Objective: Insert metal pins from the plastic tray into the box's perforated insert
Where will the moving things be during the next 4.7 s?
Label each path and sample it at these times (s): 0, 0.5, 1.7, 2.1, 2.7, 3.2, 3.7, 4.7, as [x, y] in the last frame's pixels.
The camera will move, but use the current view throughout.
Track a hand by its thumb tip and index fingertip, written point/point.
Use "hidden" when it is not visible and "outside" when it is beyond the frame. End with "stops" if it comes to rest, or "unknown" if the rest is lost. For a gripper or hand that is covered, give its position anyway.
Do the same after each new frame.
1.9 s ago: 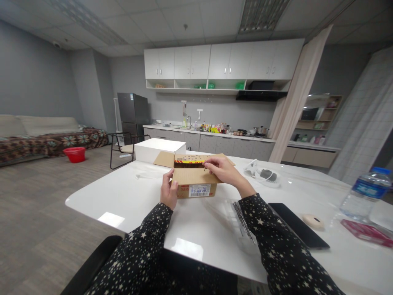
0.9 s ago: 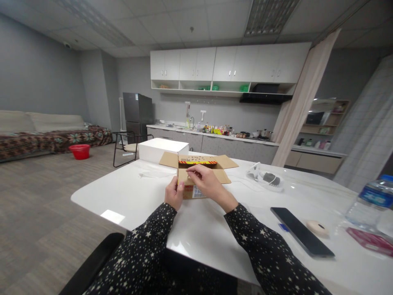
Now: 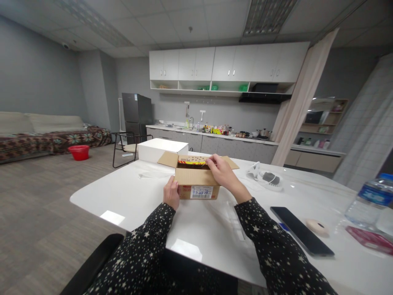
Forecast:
thin metal pin: hidden hidden hidden hidden [211, 165] [211, 165] [217, 161] [212, 160]
left hand: [177, 180]/[180, 185] [167, 174]/[171, 181] [182, 182]/[183, 182] [172, 174]/[177, 173] [185, 176]/[187, 170] [181, 181]/[185, 170] [182, 176]/[187, 171] [206, 163]/[201, 165]
right hand: [207, 159]/[207, 165] [219, 160]/[221, 166] [219, 161]/[221, 166] [213, 162]/[216, 169] [211, 163]/[213, 168] [214, 161]/[209, 163] [218, 158]/[215, 160] [213, 160]/[210, 162]

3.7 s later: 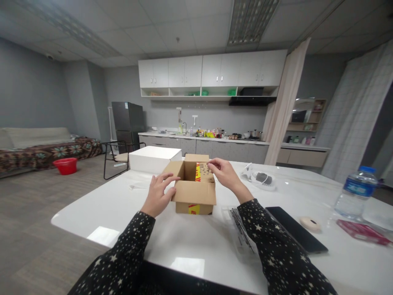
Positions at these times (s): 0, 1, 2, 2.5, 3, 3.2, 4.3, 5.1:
left hand: [173, 186]/[179, 179] [198, 169]/[193, 171] [202, 169]/[194, 174] stops
right hand: [209, 164]/[206, 166] [204, 166]/[201, 168] [209, 163]/[211, 164] [209, 165]/[211, 167] [211, 169]/[210, 169] [210, 170]/[209, 169] [212, 169]/[211, 168] [207, 172]/[207, 172]

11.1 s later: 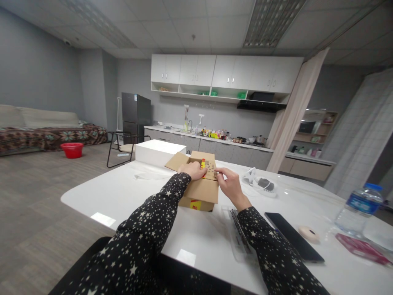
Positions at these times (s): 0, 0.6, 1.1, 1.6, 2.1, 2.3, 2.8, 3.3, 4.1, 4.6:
thin metal pin: hidden hidden hidden hidden hidden hidden [234, 213] [232, 204] [218, 162] [215, 163]
right hand: [220, 174]/[214, 172] [218, 176]/[213, 178] [225, 176]/[217, 175] [239, 205]/[235, 205] [238, 216]/[232, 210] [239, 217]/[231, 211] [240, 217]/[234, 209] [237, 209]/[233, 204] [218, 164]/[218, 160] [215, 166]/[215, 162]

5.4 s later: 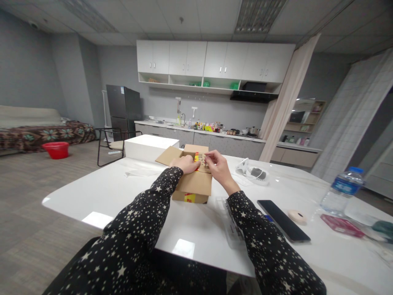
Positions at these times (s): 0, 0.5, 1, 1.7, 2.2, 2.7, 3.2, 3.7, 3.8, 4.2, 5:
right hand: [205, 157]/[205, 157] [205, 157]/[207, 158] [206, 158]/[208, 159] [205, 159]/[207, 160] [206, 159]/[207, 160] [205, 161]/[206, 162] [210, 164]/[207, 163] [207, 167]/[205, 171] [207, 167]/[204, 171] [219, 164]/[213, 162] [233, 215]/[227, 206]

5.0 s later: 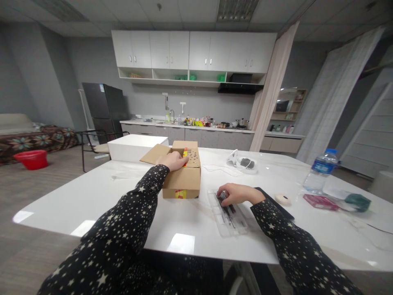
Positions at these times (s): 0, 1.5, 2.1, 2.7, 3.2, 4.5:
thin metal pin: hidden hidden hidden hidden [221, 201] [220, 187]
right hand: [223, 205]/[218, 198] [223, 199]/[221, 196] [226, 214]/[221, 199] [226, 215]/[222, 200] [226, 214]/[222, 199] [223, 188]/[221, 187]

